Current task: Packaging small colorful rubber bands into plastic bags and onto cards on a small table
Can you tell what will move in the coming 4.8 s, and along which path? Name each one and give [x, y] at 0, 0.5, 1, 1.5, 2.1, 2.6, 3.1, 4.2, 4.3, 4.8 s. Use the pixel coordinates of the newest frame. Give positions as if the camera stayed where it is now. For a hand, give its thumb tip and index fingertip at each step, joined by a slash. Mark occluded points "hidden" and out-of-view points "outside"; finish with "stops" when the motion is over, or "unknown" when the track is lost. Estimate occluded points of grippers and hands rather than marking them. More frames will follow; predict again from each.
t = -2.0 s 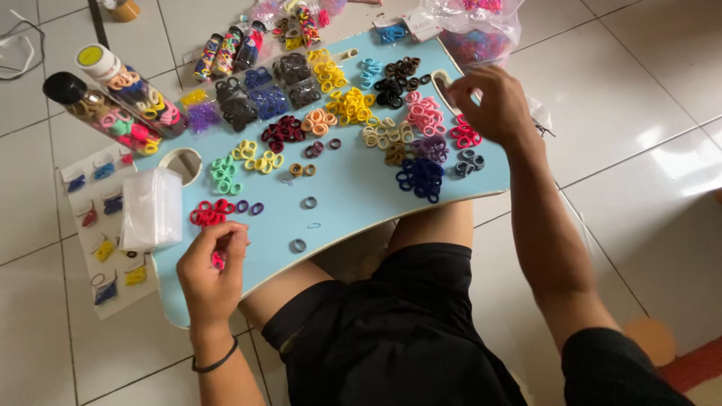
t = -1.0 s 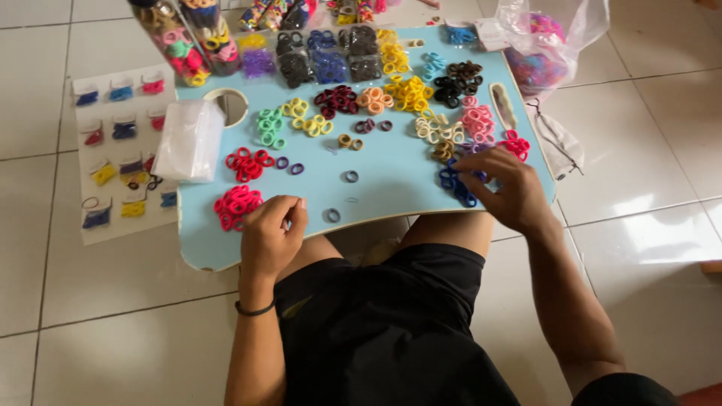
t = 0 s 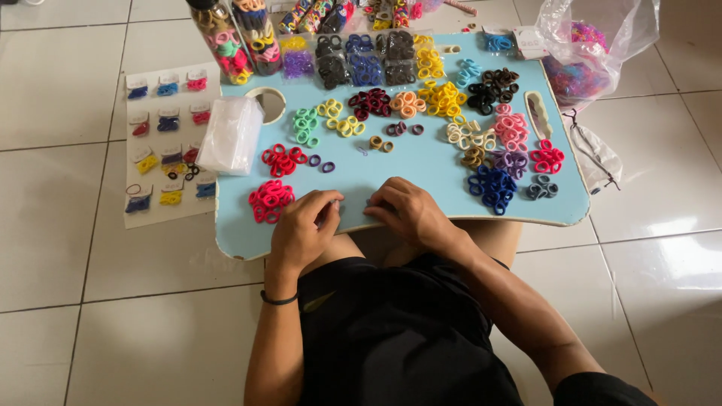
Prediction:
gray hair tie: [370, 203] [349, 215] [406, 175] [438, 145] [546, 186] hidden hidden hidden hidden hidden
small bunch of mauve hair ties: [396, 129] [396, 129] [396, 129] [396, 129] [396, 129] [396, 129] [396, 129] [417, 143] stops
left hand: [337, 204]/[344, 197] [345, 217]/[346, 210] [352, 216]/[350, 212] [354, 218]/[353, 214] [361, 220]/[354, 216] [362, 221]/[354, 214] [360, 220]/[351, 215] stops
right hand: [367, 210]/[372, 204] [354, 225]/[353, 216] [408, 187]/[409, 179] [442, 154]/[443, 144] [549, 183]/[552, 183] [493, 156]/[496, 150] [416, 127]/[420, 126] [420, 140]/[423, 139] [426, 141]/[433, 137] [409, 178]/[412, 187]

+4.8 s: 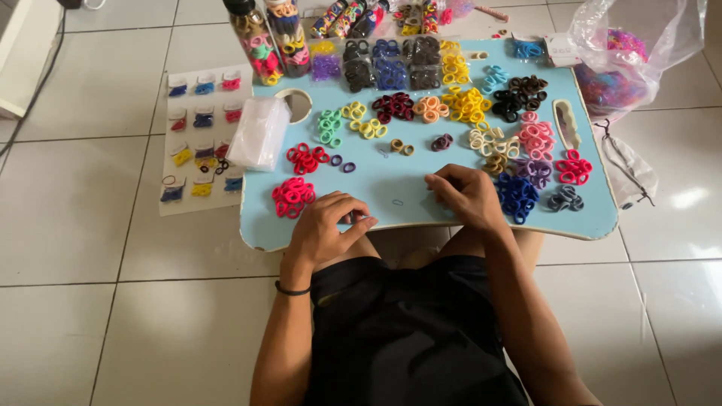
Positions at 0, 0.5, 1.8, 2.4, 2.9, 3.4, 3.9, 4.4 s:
small clear plastic bag: hidden hidden [199, 239] [414, 192] [417, 191] [417, 186] [414, 195] [402, 224]
left hand: [374, 220]/[367, 217] [240, 215]/[254, 220] [170, 226]/[182, 241] [423, 186]/[418, 171] [398, 176]/[402, 171] [397, 173]/[393, 157] [396, 198]/[391, 189] [402, 219]/[411, 196]
right hand: [428, 179]/[431, 188] [428, 182]/[430, 191] [435, 176]/[436, 188] [429, 186]/[430, 179] [437, 178]/[439, 164] [445, 171]/[448, 165] [430, 195]/[433, 189] [405, 232]/[398, 225]

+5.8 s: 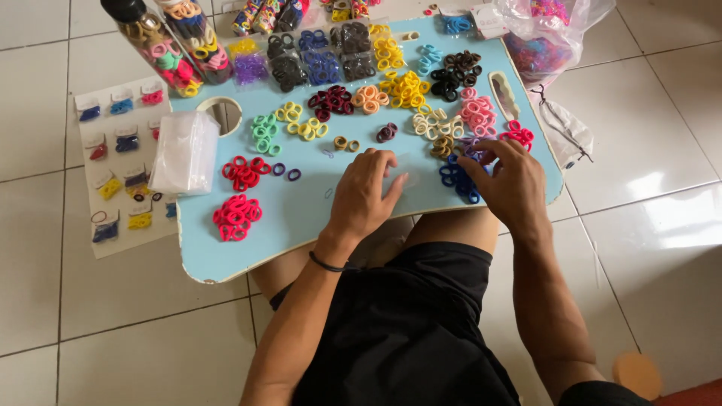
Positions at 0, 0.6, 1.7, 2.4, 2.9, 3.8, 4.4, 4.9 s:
small clear plastic bag: [403, 180] [403, 175] [392, 177] [383, 163] [378, 159] [369, 157] [343, 62] [344, 79]
navy blue hair tie: hidden hidden hidden hidden [479, 161] [383, 148] [373, 37] [361, 54]
left hand: [404, 176]/[393, 167] [404, 181]/[393, 164] [401, 182]/[389, 156] [365, 182]/[377, 145] [369, 168]/[374, 159] [369, 164]/[372, 147] [331, 81]/[329, 73] [340, 90]/[335, 66]
right hand: [460, 160]/[474, 148] [425, 146]/[435, 136] [394, 179]/[395, 164] [472, 189]/[484, 172] [475, 165]/[480, 155] [384, 152]/[381, 143] [379, 43]/[380, 31] [360, 66]/[366, 48]

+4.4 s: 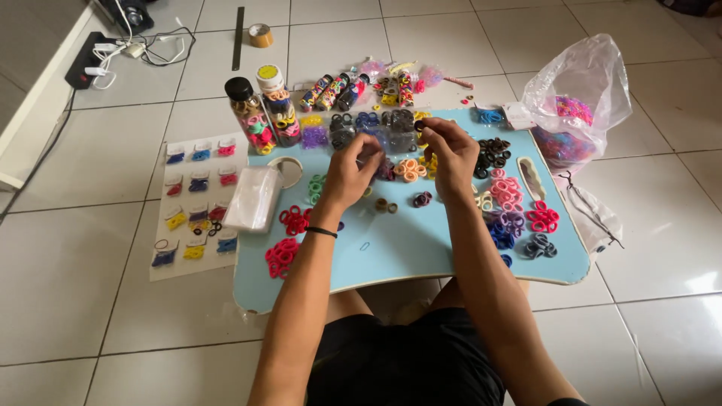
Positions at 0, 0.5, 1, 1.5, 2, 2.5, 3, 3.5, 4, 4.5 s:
small clear plastic bag: [394, 141] [392, 153] [386, 154] [383, 154] [383, 153] [380, 154] [383, 152] stops
navy blue hair tie: [420, 125] [409, 137] [389, 160] [387, 157] [386, 157] [383, 156] [379, 156] [372, 152] [378, 157] [377, 157]
left hand: [382, 154]/[381, 148] [388, 162]/[386, 143] [383, 160]/[378, 140] [376, 156]/[372, 149] [378, 164]/[369, 140] [382, 164]/[373, 138] [378, 161]/[368, 140] [377, 156]/[367, 139] [375, 153]/[371, 143] [369, 153]/[364, 147]
right hand: [424, 130]/[426, 121] [407, 145]/[413, 132] [392, 163]/[395, 154] [396, 158]/[398, 151] [394, 160]/[395, 153] [393, 161]/[392, 153] [393, 166]/[387, 155] [394, 167]/[385, 150] [395, 162]/[388, 149] [388, 165]/[385, 157]

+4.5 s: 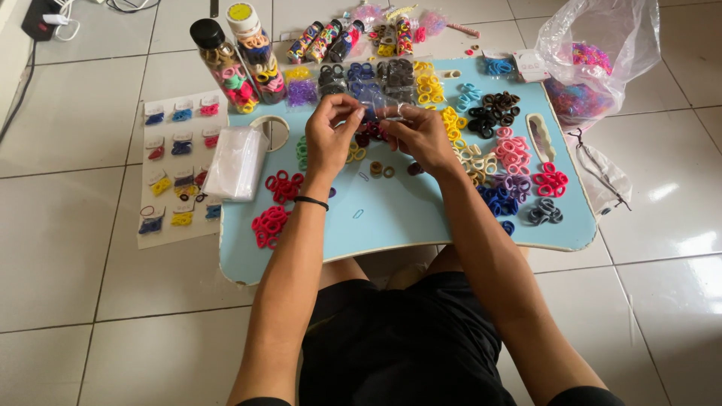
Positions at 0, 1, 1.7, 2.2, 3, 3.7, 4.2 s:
small clear plastic bag: [381, 109] [383, 105] [376, 103] [375, 113] [390, 212] [384, 168] [382, 168]
navy blue hair tie: [369, 114] [371, 112] [361, 109] [359, 117] [371, 213] [372, 171] [377, 171]
left hand: [360, 110]/[354, 103] [373, 118]/[360, 101] [358, 114]/[346, 97] [362, 120]/[346, 101] [366, 226]/[347, 205] [372, 176]/[356, 157] [381, 181]/[366, 162]
right hand: [382, 124]/[378, 114] [382, 116]/[378, 107] [374, 118]/[372, 104] [364, 119]/[365, 110] [388, 231]/[384, 219] [386, 174]/[381, 163] [396, 177]/[391, 166]

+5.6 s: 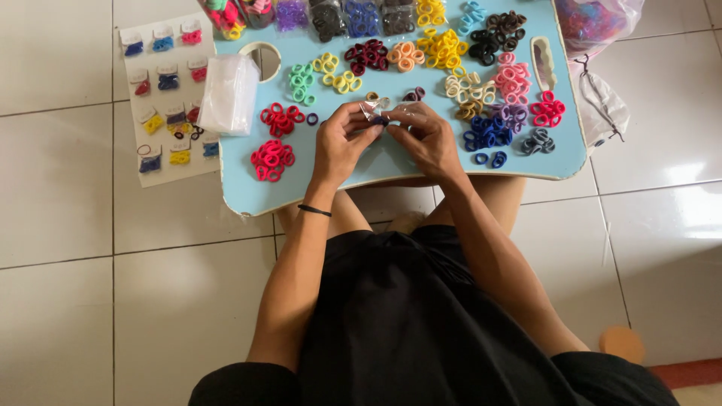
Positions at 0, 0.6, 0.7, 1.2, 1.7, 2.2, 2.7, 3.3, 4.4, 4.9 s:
small clear plastic bag: [386, 114] [389, 114] [388, 117] [404, 111] [408, 115] [410, 118] [401, 110] [392, 124] stops
navy blue hair tie: [499, 159] [499, 159] [499, 159] [483, 149] [466, 138] [447, 126] [387, 118] [394, 131] [389, 123] [385, 124]
right hand: [389, 128]/[386, 114] [391, 126]/[392, 117] [392, 127]/[391, 119] [456, 112]/[461, 105] [492, 143]/[497, 134] [453, 125]/[467, 100] [436, 110]/[435, 92] [398, 138]/[399, 123] [394, 127]/[395, 117] [392, 132]/[391, 117]

